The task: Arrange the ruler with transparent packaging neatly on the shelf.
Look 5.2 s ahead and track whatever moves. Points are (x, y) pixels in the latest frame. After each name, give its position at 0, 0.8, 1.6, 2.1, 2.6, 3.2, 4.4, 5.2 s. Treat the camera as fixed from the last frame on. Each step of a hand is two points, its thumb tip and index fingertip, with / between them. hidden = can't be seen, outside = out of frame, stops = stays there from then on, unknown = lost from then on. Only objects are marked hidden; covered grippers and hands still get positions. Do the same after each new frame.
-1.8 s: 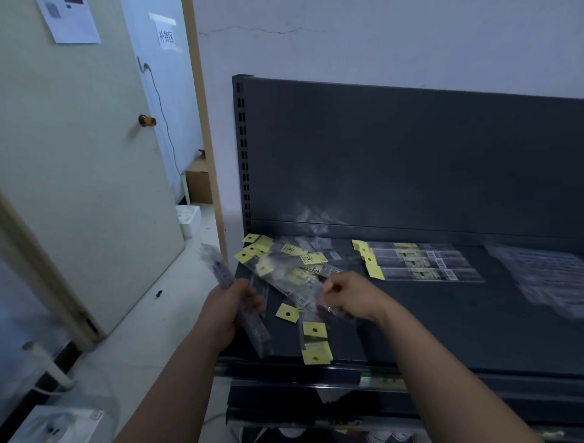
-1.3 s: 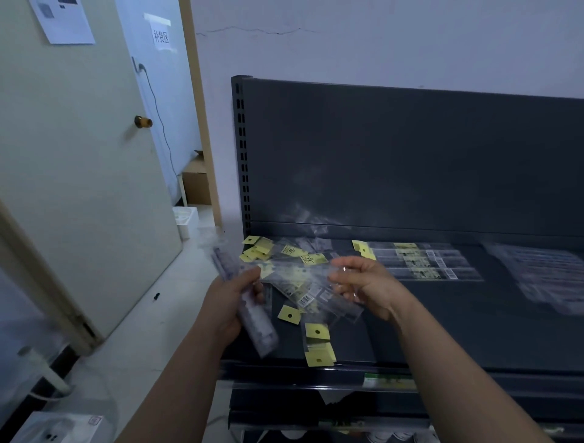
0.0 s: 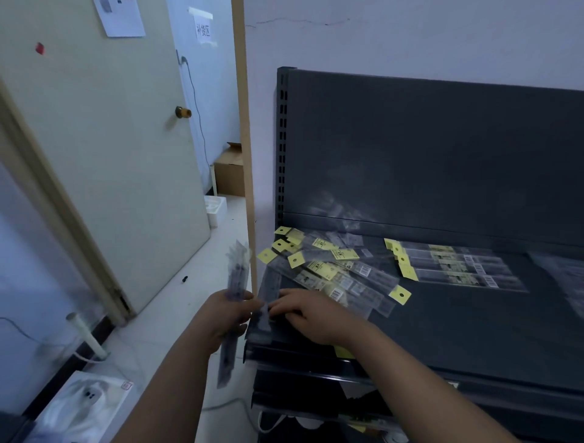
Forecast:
bundle of clear-wrapped rulers: (233, 315) (234, 301) (297, 281) (307, 284) (304, 287) (303, 286) (341, 264) (301, 283)
clear-wrapped ruler: (268, 297) (268, 284) (361, 250) hidden hidden hidden hidden hidden
clear-wrapped ruler: hidden hidden hidden (363, 244) (355, 247) (368, 232) (362, 218) hidden
left hand: (263, 306)/(256, 301) (257, 294)/(269, 291) (305, 259)/(311, 263) (318, 263)/(318, 267) (309, 263)/(316, 267) (307, 265)/(313, 268) (355, 231)/(352, 242) (316, 264)/(315, 266)
right hand: (288, 310)/(268, 313) (293, 280)/(279, 263) (363, 270)/(359, 257) (367, 262)/(357, 248) (347, 246)/(365, 255) (363, 229)/(366, 230) (366, 237)/(361, 237) (338, 246)/(357, 252)

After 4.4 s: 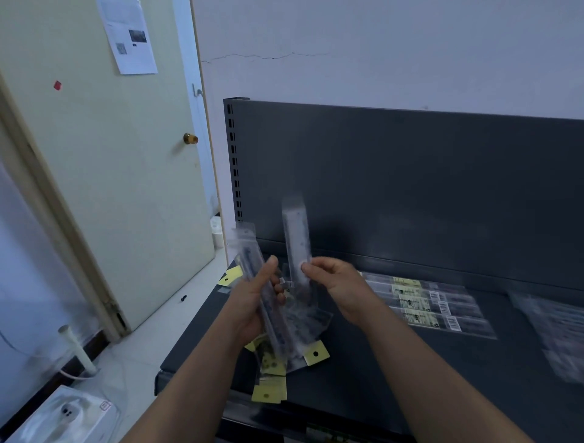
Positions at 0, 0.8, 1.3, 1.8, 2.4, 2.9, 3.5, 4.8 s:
bundle of clear-wrapped rulers: (265, 294) (238, 312) (231, 307) (232, 305) (208, 311) (206, 315) stops
pile of yellow-tagged rulers: (301, 324) (301, 324) (301, 324) (301, 324) (269, 310) (273, 299) (276, 306) (282, 306)
left hand: (280, 260)/(282, 271) (256, 292)/(257, 294) (252, 292)/(251, 291) (251, 289)/(250, 289) (230, 294)/(235, 299) (225, 301)/(224, 301) stops
right hand: (300, 266)/(297, 266) (289, 274)/(309, 282) (297, 291)/(313, 268) (315, 314)/(314, 302) (295, 314)/(315, 313) (303, 310)/(315, 306) (338, 305)/(339, 311) (308, 317)/(318, 299)

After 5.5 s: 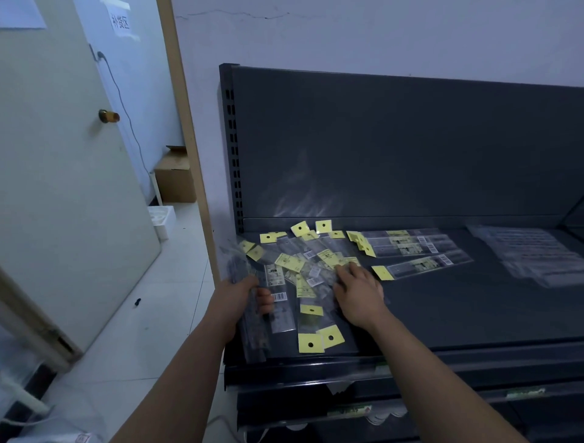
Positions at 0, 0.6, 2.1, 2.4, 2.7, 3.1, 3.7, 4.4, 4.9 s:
bundle of clear-wrapped rulers: (249, 301) (301, 239) (494, 288) (490, 293) (495, 292) (503, 295) outside outside outside
left hand: (260, 280)/(266, 285) (307, 224)/(318, 232) (461, 277)/(443, 285) (459, 297)/(419, 280) (458, 294)/(445, 281) (470, 297)/(467, 288) (576, 277)/(563, 264) outside/(562, 266) (582, 292)/(526, 254)
right hand: (336, 282)/(335, 267) (319, 291)/(315, 283) (508, 295)/(498, 286) (514, 302)/(502, 290) (514, 307)/(507, 284) (516, 301)/(513, 291) outside outside outside

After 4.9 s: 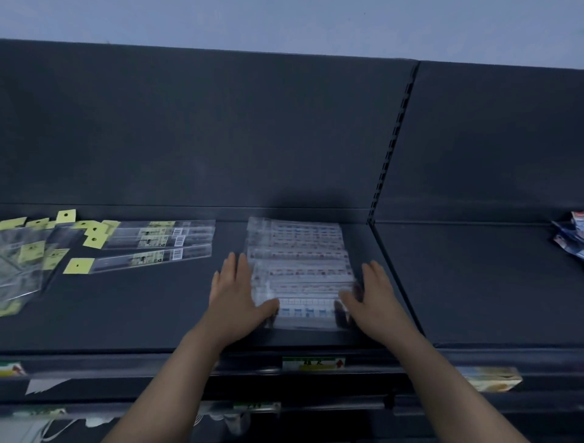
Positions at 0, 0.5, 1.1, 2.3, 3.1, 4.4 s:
pile of yellow-tagged rulers: (23, 265) (23, 265) (23, 265) (3, 270) outside outside
yellow-tagged ruler: (144, 258) (144, 258) (144, 259) (110, 257) stops
left hand: (281, 295)/(245, 250) (275, 281)/(247, 244) (197, 257)/(190, 238) outside outside outside
right hand: (339, 289)/(363, 261) (333, 269)/(343, 257) (248, 258)/(263, 226) outside outside (28, 265)/(36, 264)

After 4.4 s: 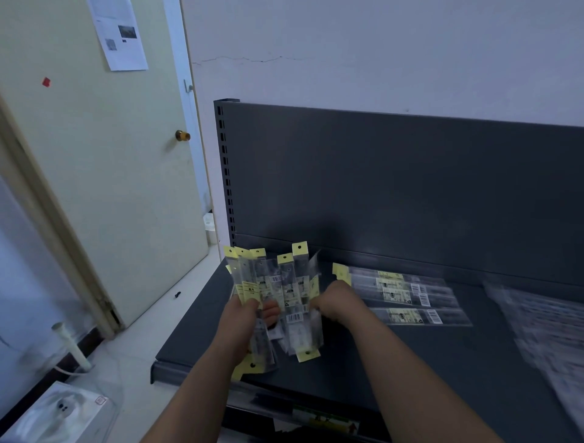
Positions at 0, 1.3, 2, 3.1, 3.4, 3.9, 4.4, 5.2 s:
pile of yellow-tagged rulers: (297, 306) (276, 326) stops
bundle of yellow-tagged rulers: (250, 297) (257, 278) (219, 316) (215, 289) (243, 309) (262, 312) (241, 307) (223, 301)
yellow-tagged ruler: (303, 288) (280, 282) hidden hidden hidden hidden hidden hidden
yellow-tagged ruler: hidden hidden (298, 316) (290, 275) (320, 274) (273, 296) hidden hidden
left hand: (254, 301)/(261, 299) (269, 278)/(274, 279) (220, 287)/(226, 295) (240, 268)/(235, 272) (251, 262)/(270, 287) (280, 296)/(287, 294) (247, 289)/(259, 287) (239, 277)/(239, 281)
right hand: (309, 305)/(321, 307) (275, 298)/(269, 306) (274, 309)/(292, 305) (332, 279)/(332, 274) (349, 254)/(353, 256) (317, 280)/(326, 271) (315, 304)/(325, 294) (309, 298)/(318, 290)

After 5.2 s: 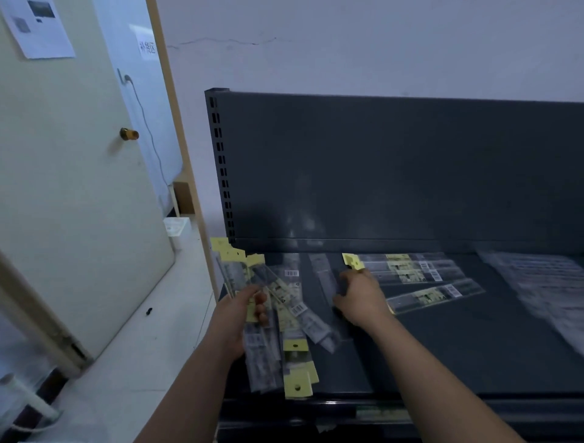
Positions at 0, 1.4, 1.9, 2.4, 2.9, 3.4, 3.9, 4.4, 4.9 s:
bundle of yellow-tagged rulers: (250, 315) (224, 326) (220, 291) (240, 305) (229, 317) (232, 323) (241, 316) (216, 296) (238, 298)
yellow-tagged ruler: (292, 303) (292, 284) (294, 274) (303, 278) hidden hidden hidden hidden hidden
yellow-tagged ruler: (294, 340) (294, 340) (294, 340) (294, 340) (285, 326) (288, 327) (299, 275) (263, 268) (233, 285)
left hand: (262, 286)/(264, 291) (236, 300)/(241, 302) (243, 266)/(239, 271) (258, 272)/(266, 290) (244, 305)/(254, 301) (245, 313)/(253, 308) (266, 298)/(263, 294) (233, 266)/(230, 273) (245, 271)/(254, 273)
right hand: (336, 295)/(340, 284) (302, 300)/(299, 301) (324, 283)/(327, 275) (326, 254)/(334, 250) (277, 318)/(303, 308) (278, 316)/(305, 309) (289, 274)/(294, 274) (317, 277)/(321, 273) (276, 300)/(284, 308)

